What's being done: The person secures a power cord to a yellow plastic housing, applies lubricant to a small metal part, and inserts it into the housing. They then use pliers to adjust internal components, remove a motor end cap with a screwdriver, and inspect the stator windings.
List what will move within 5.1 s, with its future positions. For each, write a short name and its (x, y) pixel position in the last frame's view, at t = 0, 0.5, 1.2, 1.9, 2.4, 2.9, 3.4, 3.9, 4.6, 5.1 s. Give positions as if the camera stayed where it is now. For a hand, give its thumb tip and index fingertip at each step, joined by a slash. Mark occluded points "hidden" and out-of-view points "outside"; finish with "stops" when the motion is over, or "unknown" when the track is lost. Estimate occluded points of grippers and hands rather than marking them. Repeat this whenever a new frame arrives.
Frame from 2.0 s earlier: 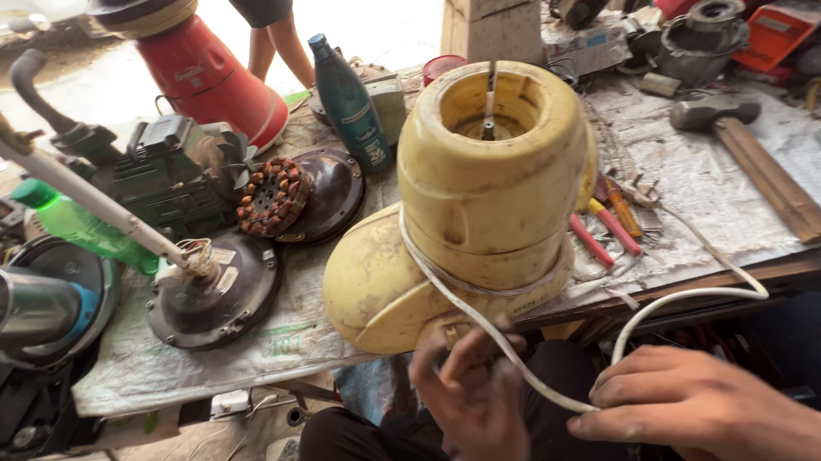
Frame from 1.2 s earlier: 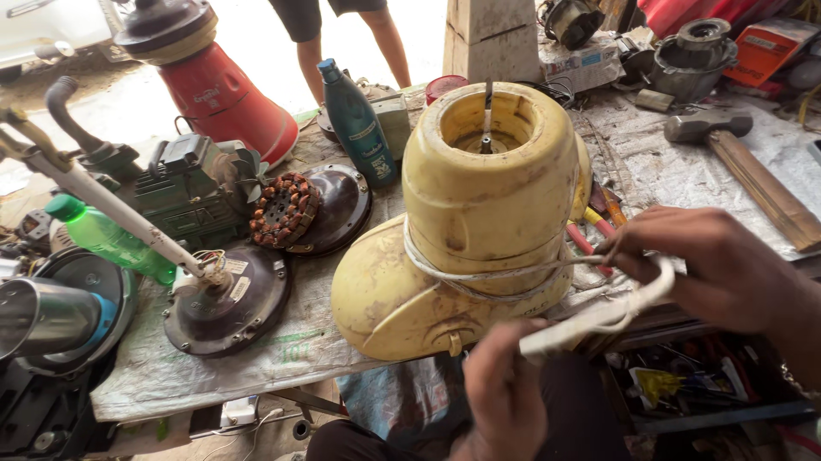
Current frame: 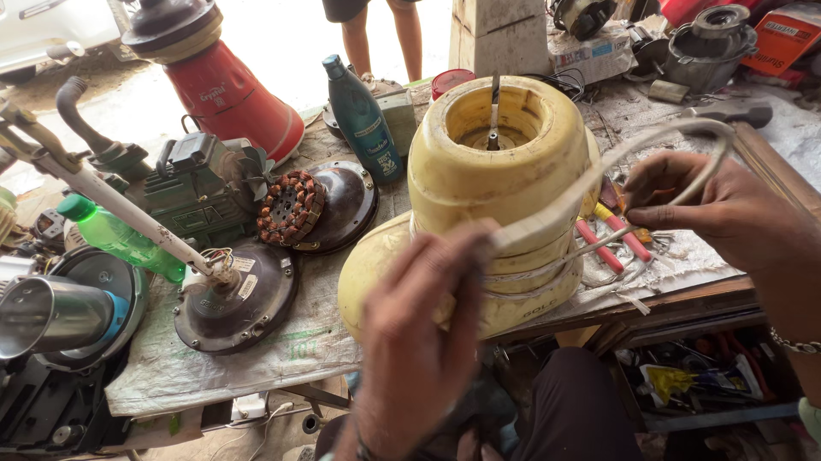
white power cord with plug: (603, 243) (618, 231) (499, 281) (497, 288) (464, 291) (454, 294) (476, 300) (469, 305) (467, 314) (496, 301)
left hand: (478, 266)/(483, 240) (395, 109)/(402, 95) (381, 203)/(373, 209) (405, 297)/(408, 266) (430, 282)/(409, 249) (434, 294)/(422, 252) (441, 303)/(443, 286) (447, 315)/(442, 295) (465, 327)/(430, 292) (467, 322)/(469, 284)
right hand: (643, 219)/(634, 197) (647, 179)/(674, 120) (575, 212)/(574, 222) (587, 297)/(584, 266) (477, 329)/(495, 293) (502, 328)/(478, 292) (504, 327)/(473, 305) (451, 322)/(469, 267) (484, 354)/(509, 309) (543, 322)/(560, 284)

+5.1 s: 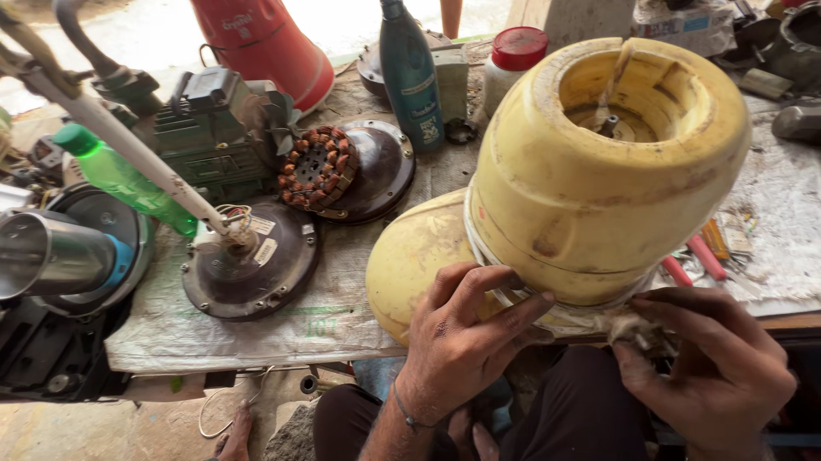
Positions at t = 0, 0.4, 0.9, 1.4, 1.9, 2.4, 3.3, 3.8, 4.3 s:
white power cord with plug: (571, 318) (573, 316) (575, 309) (585, 309) (584, 311) (573, 312) (577, 321) (566, 333) (628, 356)
left hand: (534, 339)/(549, 299) (533, 327)/(552, 296) (523, 319)/(539, 287) (538, 321)/(537, 289) (544, 325)/(540, 293) (540, 326)/(530, 294) (528, 335)/(545, 321) (534, 334)/(549, 317) (653, 276)/(602, 134)
right hand: (620, 348)/(650, 308) (638, 342)/(663, 310) (663, 326)/(685, 290) (662, 316)/(692, 280) (651, 328)/(691, 293) (615, 331)/(668, 313) (605, 339)/(658, 309) (753, 109)/(759, 61) outside/(773, 27)

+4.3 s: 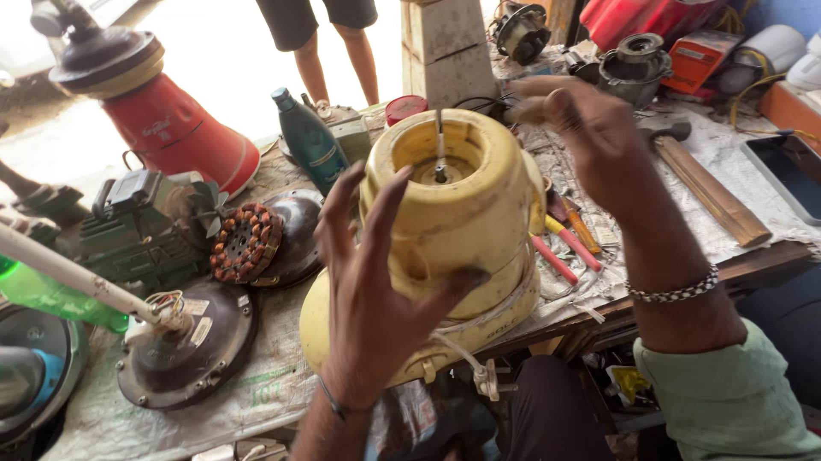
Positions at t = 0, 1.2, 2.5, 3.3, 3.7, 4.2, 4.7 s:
yellow plastic mixer housing: (443, 250) (459, 231) (443, 257) (464, 253) stops
white power cord with plug: (459, 346) (472, 294) (420, 284) (456, 333) (456, 328) (443, 330) (447, 330)
small black round coupler: hidden hidden (273, 302) (303, 248) (322, 212) (485, 78) (433, 81)
orange handled screwdriver: (579, 225) (612, 206) hidden (621, 198) stops
left hand: (477, 281)/(397, 189) (474, 206)/(421, 188) (542, 185)/(505, 175) (309, 276)/(314, 277) (318, 236)/(311, 194) (481, 97)/(494, 60) (435, 84)/(442, 63)
right hand: (560, 99)/(526, 93) (595, 205)/(609, 184) (581, 206)/(557, 169) (564, 193)/(545, 176) (572, 193)/(541, 191) (561, 193)/(528, 189) (471, 105)/(460, 90)

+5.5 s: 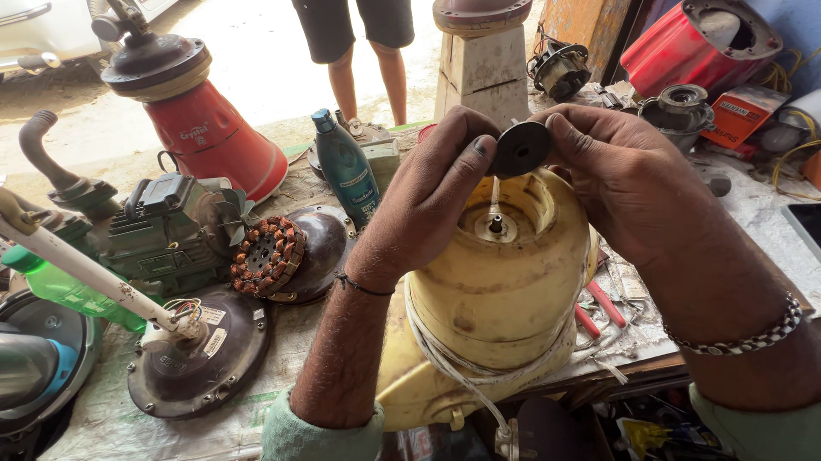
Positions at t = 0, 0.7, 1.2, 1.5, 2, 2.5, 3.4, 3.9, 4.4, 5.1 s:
small black round coupler: (520, 149) (513, 171) (511, 180) (506, 190) (490, 176) (475, 174) (487, 194) (493, 179) (478, 171) (460, 196)
teal oil bottle: (346, 172) (346, 172) (346, 172) (346, 172) (349, 176) (411, 131) (639, 167) (651, 127) (649, 139) (666, 163)
left hand: (482, 141)/(498, 142) (492, 145)/(498, 148) (502, 152)/(509, 143) (500, 156)/(508, 165) (489, 154)/(496, 162) (478, 150)/(486, 158) (475, 150)/(490, 156) (477, 155)/(491, 152) (462, 159)/(469, 155) (453, 182)/(460, 174)
right hand: (562, 121)/(527, 131) (532, 157)/(511, 149) (541, 175)/(519, 167) (499, 100)/(486, 92) (366, 139)/(305, 119) (431, 84)/(418, 59) (663, 122)/(732, 76) (611, 167)/(681, 114) (644, 183)/(642, 108) (691, 198)/(640, 138)

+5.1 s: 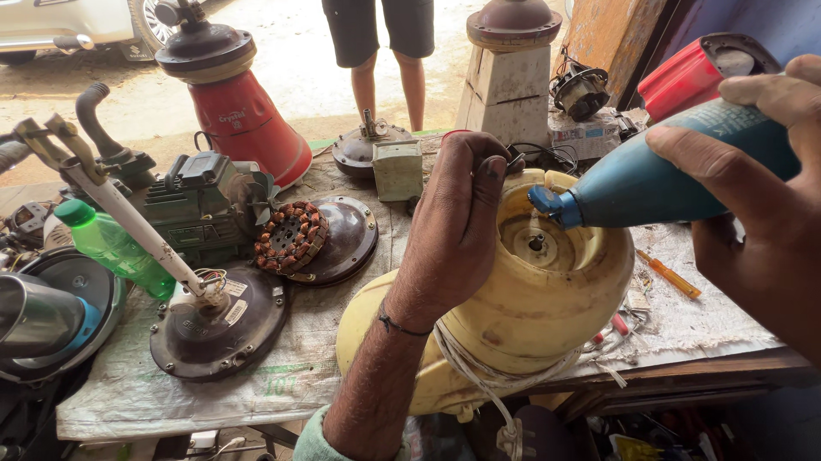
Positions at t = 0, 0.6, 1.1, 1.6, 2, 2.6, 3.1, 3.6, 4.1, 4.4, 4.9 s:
small black round coupler: (512, 164) (520, 168) (523, 170) (523, 167) (523, 128) (519, 155) (508, 150) (524, 145) (557, 157) (545, 167) (547, 175)
teal oil bottle: (680, 169) (689, 179) (693, 186) (695, 178) (683, 110) (613, 137) (606, 139) (625, 116) stops
left hand: (496, 162)/(501, 157) (505, 176)/(508, 166) (508, 177)/(510, 167) (507, 170)/(509, 160) (509, 133)/(511, 127) (503, 161)/(508, 152) (495, 154)/(496, 151) (502, 151)/(499, 137) (545, 148)/(540, 102) (534, 142)/(530, 99) (544, 155)/(521, 100)
right hand: (701, 199)/(662, 138) (722, 202)/(664, 145) (722, 209)/(672, 154) (715, 201)/(706, 112) (647, 149)/(733, 61) (592, 137)/(658, 66) (587, 125)/(637, 58) (569, 178)/(555, 141) (582, 159)/(563, 143) (573, 155)/(548, 155) (554, 186)/(539, 169)

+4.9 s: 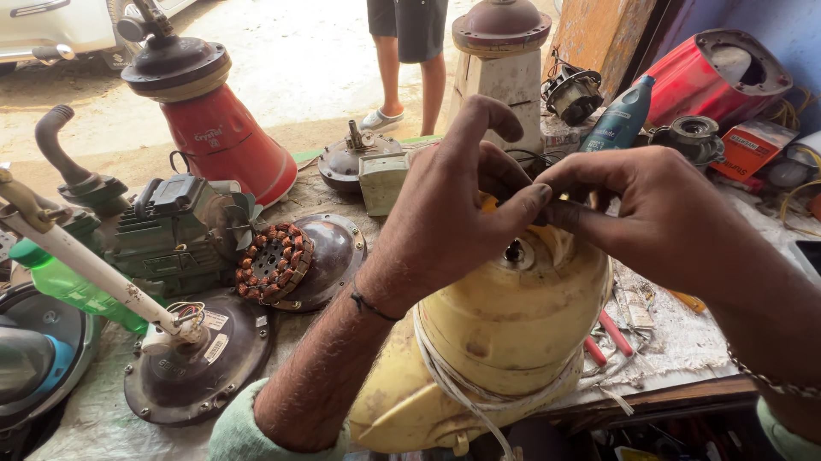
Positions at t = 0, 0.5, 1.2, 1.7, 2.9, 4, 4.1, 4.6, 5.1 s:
small black round coupler: (543, 209) (516, 232) (517, 242) (516, 235) (532, 243) stops
red and yellow handled pliers: (603, 334) (603, 334) (603, 334) (603, 334) (594, 326) (718, 54) (655, 78) (609, 130) (636, 103)
left hand: (539, 193)/(511, 131) (498, 211)/(497, 204) (500, 237)/(521, 221) (519, 262)/(521, 236) (532, 272)/(538, 236) (520, 266)/(517, 231) (518, 266)/(515, 231) (521, 269)/(513, 237) (526, 268)/(517, 236)
right hand: (551, 217)/(533, 196) (549, 238)/(521, 213) (539, 251)/(513, 235) (548, 256)/(516, 245) (590, 370)/(603, 330) outside outside/(784, 15) outside outside

